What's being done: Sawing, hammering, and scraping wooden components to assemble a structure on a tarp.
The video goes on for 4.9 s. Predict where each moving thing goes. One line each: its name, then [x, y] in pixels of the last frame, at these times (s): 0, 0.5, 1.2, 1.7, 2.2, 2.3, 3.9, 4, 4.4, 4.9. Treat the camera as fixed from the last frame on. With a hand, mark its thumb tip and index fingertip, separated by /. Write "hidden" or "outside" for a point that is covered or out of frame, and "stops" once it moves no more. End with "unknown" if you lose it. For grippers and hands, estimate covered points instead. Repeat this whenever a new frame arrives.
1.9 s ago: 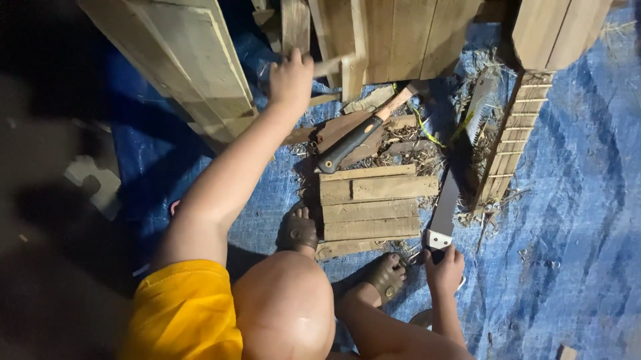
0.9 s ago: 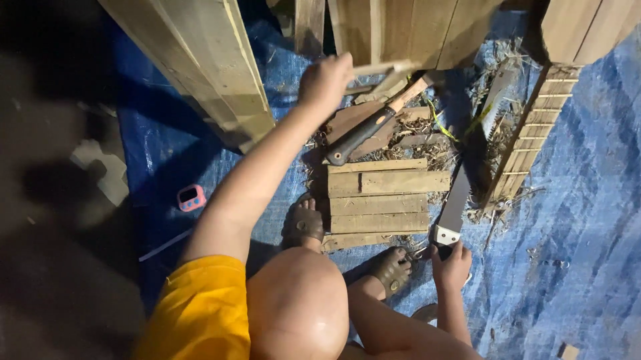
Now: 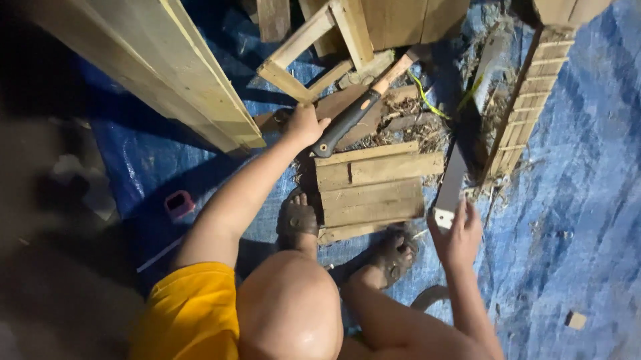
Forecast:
small open wooden frame: [317, 54] [317, 54] [317, 54] [317, 54] [317, 54] [317, 54] [339, 101] [332, 98] [318, 87] [348, 101]
hammer with black grip: [366, 102] [366, 102] [386, 97] [397, 105] [424, 103] [428, 104] [438, 121] stops
dark brown shaped wooden plaque: [343, 112] [343, 112] [346, 111] [316, 98] [294, 100] [296, 100] [304, 116] stops
wide panel of joined planks: [396, 20] [396, 20] [396, 20] [396, 20] [396, 20] [396, 20] [393, 4] [414, 31] [421, 79] [425, 46]
left hand: [329, 121]/[315, 115] [332, 118]/[320, 114] [332, 120]/[322, 114] [297, 91]/[292, 84] [280, 89]/[276, 83] [282, 92]/[275, 85] [340, 118]/[339, 116] [342, 109]/[338, 114] [342, 121]/[345, 112] [341, 128]/[343, 112]
right hand: [430, 219]/[462, 198] [355, 171]/[354, 133] [337, 145]/[347, 118] [359, 148]/[381, 123] [403, 160]/[424, 131] [412, 158]/[430, 132] outside [412, 34]/[416, 20] [436, 97]/[441, 96] [428, 31]/[432, 21]

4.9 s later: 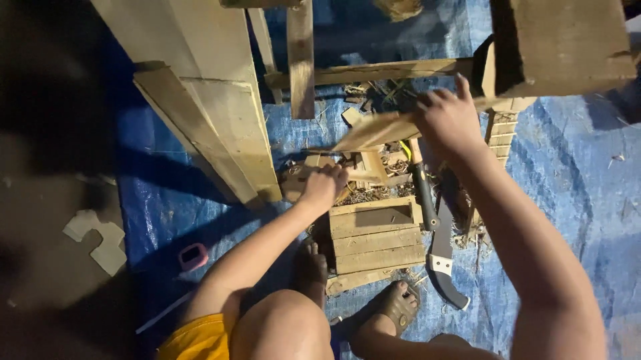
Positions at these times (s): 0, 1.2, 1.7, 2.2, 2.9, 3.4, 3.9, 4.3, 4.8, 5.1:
small open wooden frame: [346, 165] [347, 136] [338, 121] stops
wide panel of joined planks: [411, 124] [383, 103] stops
short pale wooden slat: [388, 217] [388, 217] [386, 214] [389, 222] [370, 233] [369, 234] [376, 232] [373, 232] [368, 234] [366, 240]
small piece of sandpaper: hidden hidden [512, 218] [451, 218] [417, 225] [391, 227] [378, 234] [375, 237] [403, 239] [399, 242]
left hand: [340, 187]/[341, 174] [338, 119]/[339, 116] [372, 200]/[361, 193] [380, 231]/[376, 223] [351, 242]/[347, 236] [353, 246]/[349, 239] [351, 247]/[349, 241] [350, 246]/[348, 241] [350, 242]/[346, 240] [347, 240]/[344, 244]

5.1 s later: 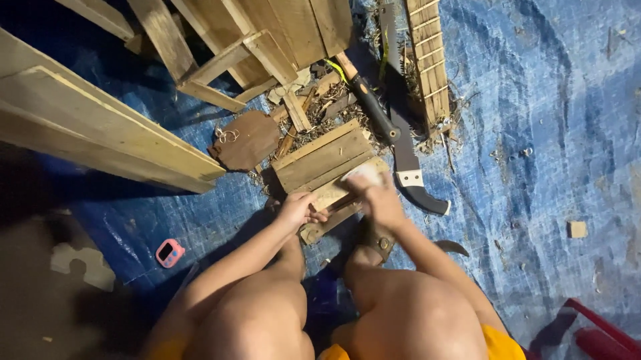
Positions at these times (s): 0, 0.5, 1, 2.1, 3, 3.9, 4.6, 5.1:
short pale wooden slat: [345, 184] [343, 184] [342, 181] [337, 176] [345, 168] [339, 177] stops
small piece of sandpaper: [363, 176] [366, 177] [374, 169] [376, 141] [327, 167] [401, 154] [348, 186] [362, 181]
right hand: [362, 200]/[355, 191] [369, 200]/[364, 187] [373, 189]/[368, 168] [370, 161]/[369, 140] [329, 190]/[326, 169] [405, 162]/[403, 166] [352, 212]/[351, 205] [356, 204]/[350, 184]

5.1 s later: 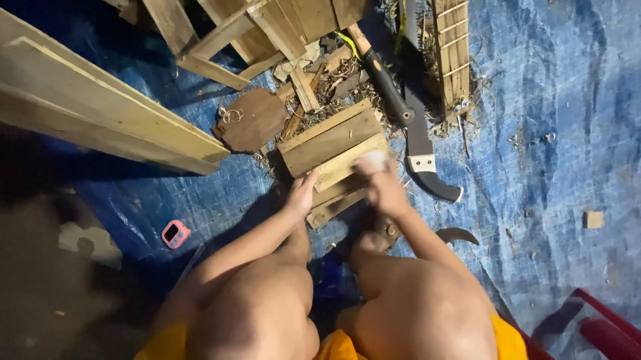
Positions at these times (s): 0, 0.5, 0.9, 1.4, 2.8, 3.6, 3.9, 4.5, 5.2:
short pale wooden slat: [349, 162] [348, 161] [349, 157] [335, 148] [336, 146] [349, 148] [348, 150] [339, 142] [338, 143]
small piece of sandpaper: [372, 162] [398, 153] [417, 158] [386, 124] [351, 130] [405, 105] [405, 131] [390, 120] [367, 130]
left hand: [317, 166]/[325, 176] [319, 166]/[326, 176] [316, 156]/[308, 165] [294, 142]/[318, 166] [326, 165]/[329, 185] [325, 165]/[327, 175] [314, 154]/[314, 168] [315, 165]/[310, 166] [315, 168]/[309, 167]
right hand: [365, 186]/[359, 165] [388, 177]/[387, 153] [417, 167]/[419, 169] [371, 145]/[374, 134] [346, 154]/[347, 134] [407, 116]/[406, 122] [413, 139]/[411, 140] [390, 135]/[392, 126] [360, 160]/[351, 139]

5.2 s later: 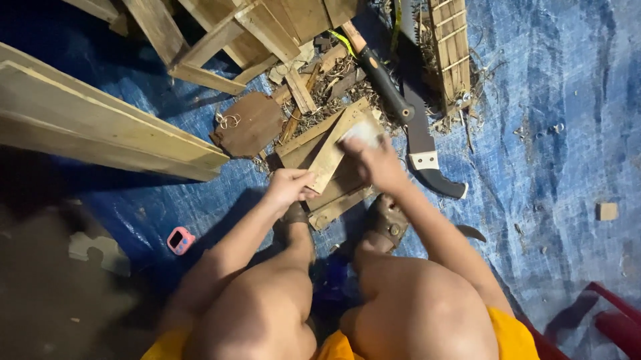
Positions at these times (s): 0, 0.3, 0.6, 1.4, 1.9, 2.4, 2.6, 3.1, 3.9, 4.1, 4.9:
short pale wooden slat: [335, 148] [339, 147] [336, 154] [336, 155] [336, 155] [337, 143] [340, 146] [339, 156] [341, 163] stops
small piece of sandpaper: [362, 135] [337, 168] [378, 120] [349, 154] [347, 157] [326, 182] [327, 182] [371, 137] [381, 130] [356, 149] [374, 118]
right hand: [357, 164]/[346, 144] [330, 201]/[332, 198] [368, 144]/[369, 129] [347, 174]/[343, 160] [347, 178]/[348, 164] [333, 208]/[335, 205] [339, 206]/[335, 202] [365, 148]/[362, 157] [373, 157]/[370, 137] [352, 156]/[347, 151] [366, 140]/[365, 122]

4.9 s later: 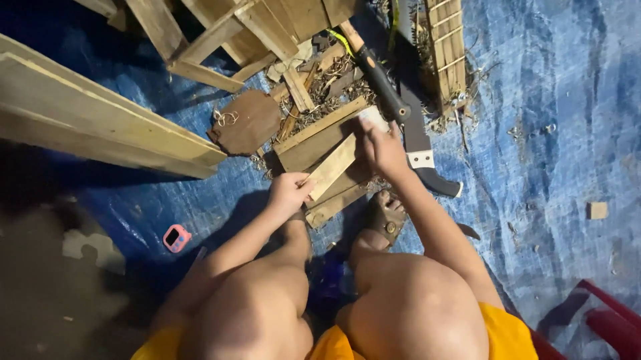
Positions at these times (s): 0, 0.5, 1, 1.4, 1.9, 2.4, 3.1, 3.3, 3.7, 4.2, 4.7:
short pale wooden slat: [335, 164] [329, 170] [345, 153] [344, 163] [345, 165] [344, 165] [337, 159] [336, 163] [344, 153] [338, 163] [330, 160]
small piece of sandpaper: [372, 118] [347, 139] [401, 130] [386, 136] [365, 152] [359, 163] [363, 157] [373, 146] [332, 158] [384, 129] [394, 143]
left hand: [313, 184]/[311, 178] [316, 182]/[314, 177] [316, 181]/[316, 177] [327, 188]/[328, 181] [325, 190]/[326, 184] [324, 194]/[327, 186] [315, 187]/[298, 169] [316, 186]/[313, 181] [310, 189]/[310, 187] [314, 190]/[313, 185] [305, 183]/[299, 177]
right hand: [364, 140]/[362, 122] [344, 170]/[341, 154] [403, 141]/[405, 140] [372, 159]/[375, 156] [367, 157]/[373, 136] [357, 180]/[342, 170] [359, 178]/[360, 179] [372, 162]/[373, 161] [332, 173]/[330, 166] [373, 146]/[376, 140] [394, 153]/[394, 144]

